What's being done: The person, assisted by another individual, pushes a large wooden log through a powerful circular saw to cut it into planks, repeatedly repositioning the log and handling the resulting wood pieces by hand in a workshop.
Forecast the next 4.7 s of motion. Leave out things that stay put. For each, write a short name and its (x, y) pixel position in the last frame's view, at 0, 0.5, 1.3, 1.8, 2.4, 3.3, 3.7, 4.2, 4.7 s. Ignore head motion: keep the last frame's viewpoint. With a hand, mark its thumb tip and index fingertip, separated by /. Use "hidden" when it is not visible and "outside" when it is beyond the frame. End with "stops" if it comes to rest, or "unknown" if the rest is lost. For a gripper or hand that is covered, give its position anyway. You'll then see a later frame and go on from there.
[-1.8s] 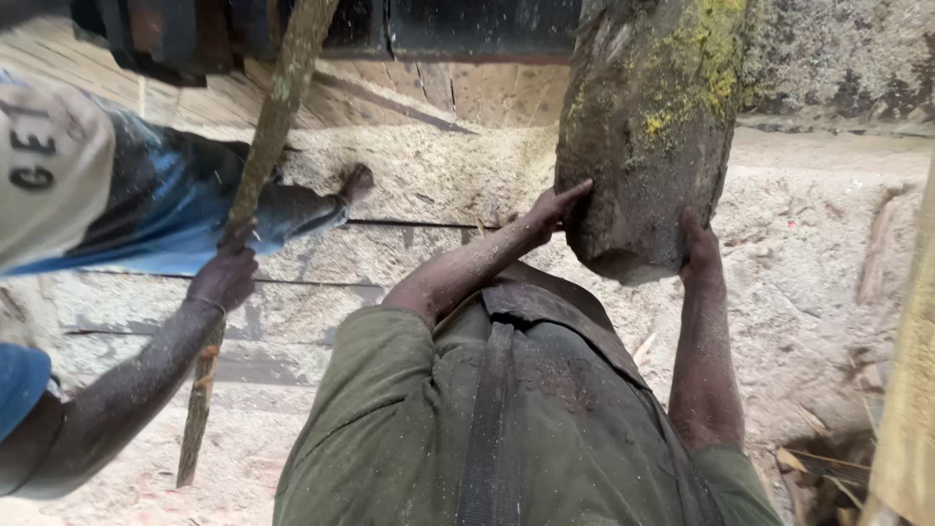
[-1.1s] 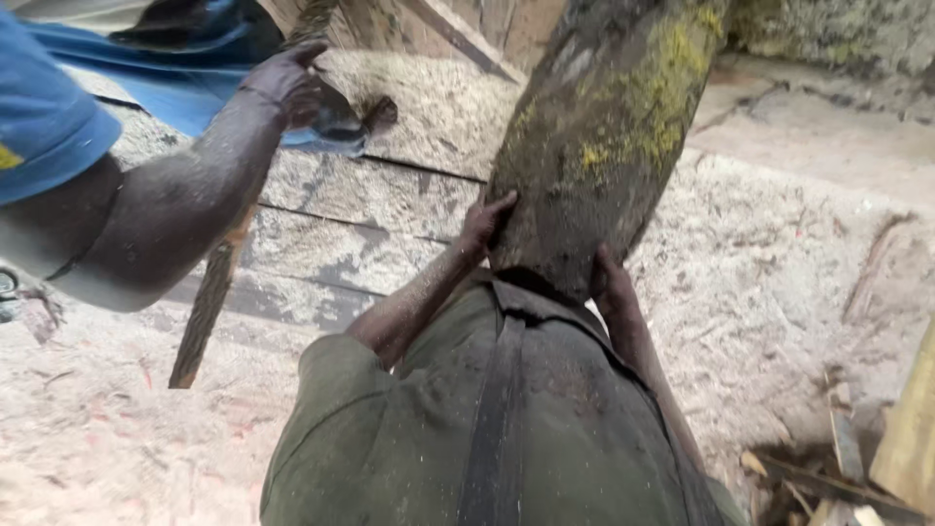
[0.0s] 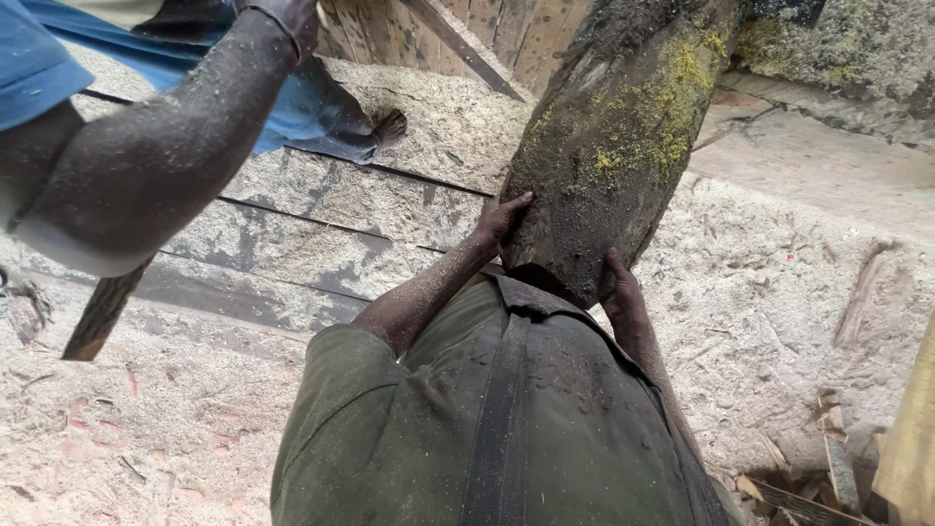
mossy log slab: (614, 143) (613, 148) (614, 141) (568, 207) (540, 263) (520, 254) (433, 205) (431, 104) (440, 114)
left hand: (529, 198)/(528, 201) (530, 196)/(528, 196) (534, 196)/(525, 194) (487, 235)/(489, 229) (461, 299)/(463, 294) (444, 288)/(478, 286) (399, 233)/(438, 233) (406, 160)/(448, 167) (400, 196)/(439, 209)
right hand: (613, 249)/(606, 257) (613, 250)/(604, 255) (624, 243)/(614, 241) (585, 276)/(596, 257) (561, 343)/(585, 324) (535, 319)/(544, 285) (398, 243)/(486, 158) (440, 153)/(427, 146) (411, 201)/(475, 153)

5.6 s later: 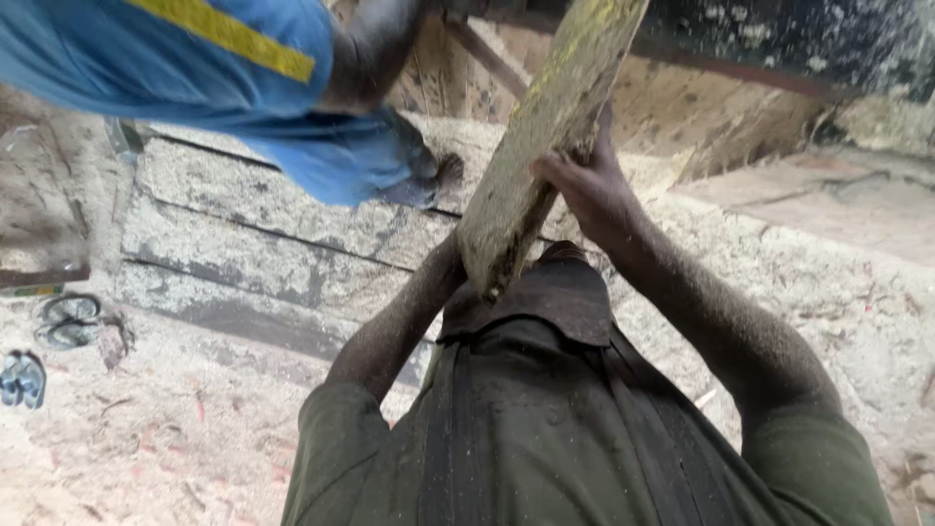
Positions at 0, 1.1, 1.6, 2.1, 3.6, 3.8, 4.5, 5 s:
mossy log slab: (552, 134) (560, 130) (561, 136) (563, 136) (547, 2) outside (637, 168) (642, 176)
left hand: (511, 176)/(543, 196) (504, 190)/(534, 215) (503, 190)/(532, 216) (505, 184)/(536, 211) (503, 60)/(541, 89) (512, 62)/(548, 91) (529, 181)/(544, 211) (559, 237)/(538, 238)
right hand: (544, 156)/(614, 104) (552, 167)/(585, 120) (556, 174)/(595, 127) (554, 169)/(579, 123) outside outside (657, 231)/(653, 235) (656, 268)/(657, 270)

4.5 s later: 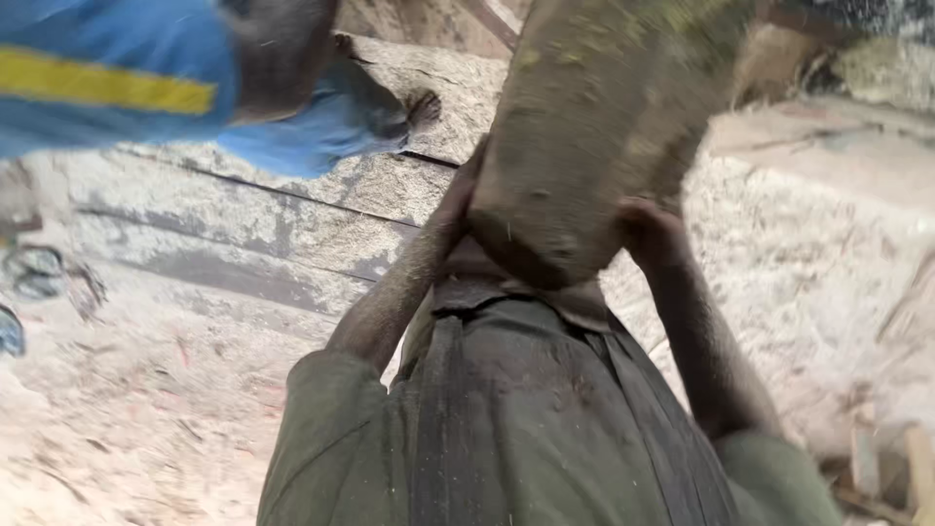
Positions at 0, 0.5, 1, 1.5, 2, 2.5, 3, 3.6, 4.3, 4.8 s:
mossy log slab: (602, 124) (612, 129) (687, 58) (731, 4) (732, 3) (731, 3) (625, 86) outside outside outside
left hand: (485, 139)/(506, 169) (519, 200)/(500, 199) (589, 89)/(573, 93) (584, 102)/(568, 110) (421, 211)/(404, 228) (645, 49)/(636, 63) (535, 181)/(522, 177) (554, 76)/(551, 84) (606, 21)/outside outside
right hand: (617, 199)/(615, 202) (623, 230)/(624, 232) (702, 140)/(694, 133) (718, 87)/(775, 85) (715, 75)/(789, 66) (702, 82)/(777, 36) (597, 197)/(654, 140) (623, 99)/(681, 35) (634, 39)/outside outside

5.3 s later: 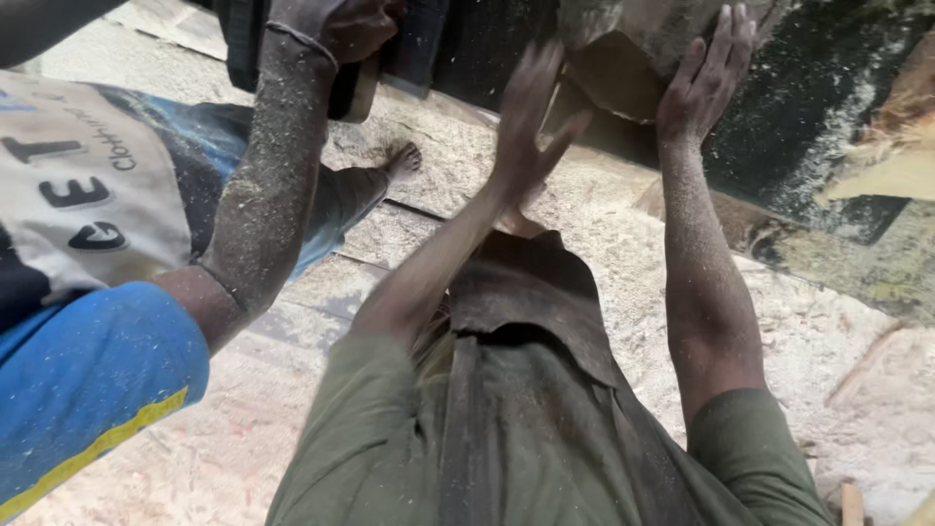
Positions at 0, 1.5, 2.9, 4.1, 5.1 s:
mossy log slab: (643, 44) hidden (705, 121) (533, 177) (552, 71)
left hand: (580, 130)/(551, 71) (429, 275)/(426, 286) (527, 207)/(530, 202) (462, 196)/(471, 203) (551, 113)/(542, 41)
right hand: (700, 43)/(727, 9) outside (759, 108)/(812, 75) (549, 131)/(607, 106) (592, 62)/(619, 28)

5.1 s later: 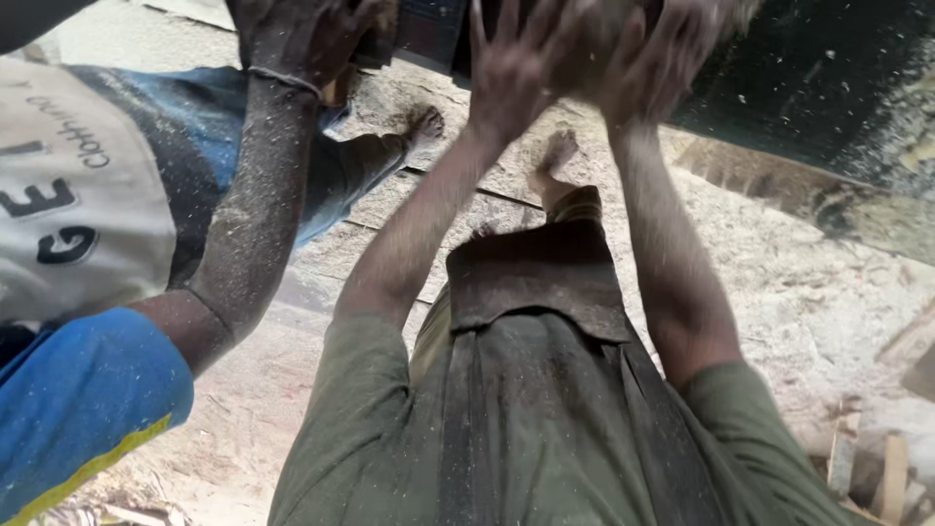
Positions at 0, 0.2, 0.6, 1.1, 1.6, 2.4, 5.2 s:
mossy log slab: (592, 41) (614, 2) hidden hidden hidden hidden hidden
left hand: (587, 85)/(580, 7) outside (534, 85)/(508, 19) (469, 287)/(441, 262) (441, 263)/(424, 259) (564, 156)/(550, 132) (592, 198)/(584, 181)
right hand: (637, 21)/outside outside (610, 196)/(653, 153) (618, 313)/(644, 299) (728, 124)/(724, 118) unknown

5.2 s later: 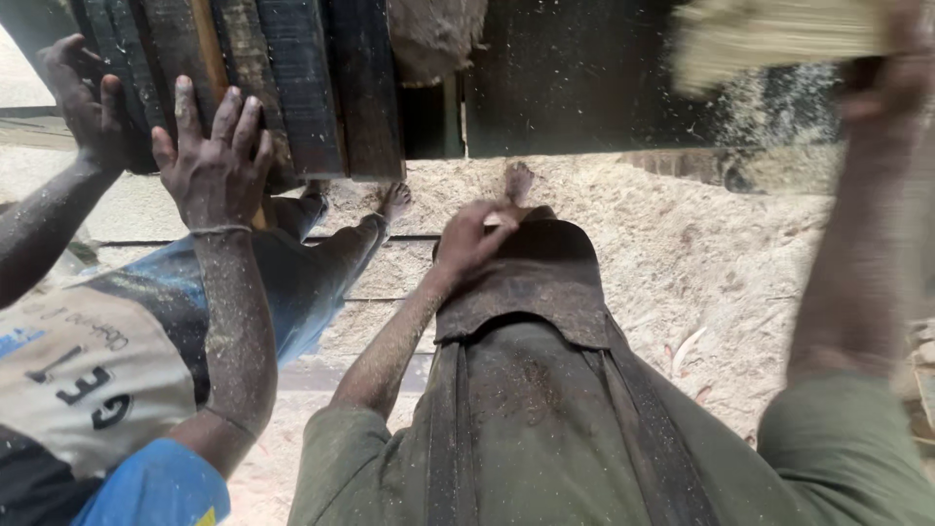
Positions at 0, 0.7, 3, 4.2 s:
reddish-brown bark log: (435, 35) (558, 217) (551, 27) hidden
left hand: (514, 227)/(508, 214) (510, 283)/(504, 279) (525, 51)/(509, 42) (436, 296)/(427, 293)
right hand: (884, 28)/(895, 41) (571, 287)/(580, 259) (578, 18)/outside (597, 231)/(595, 233)

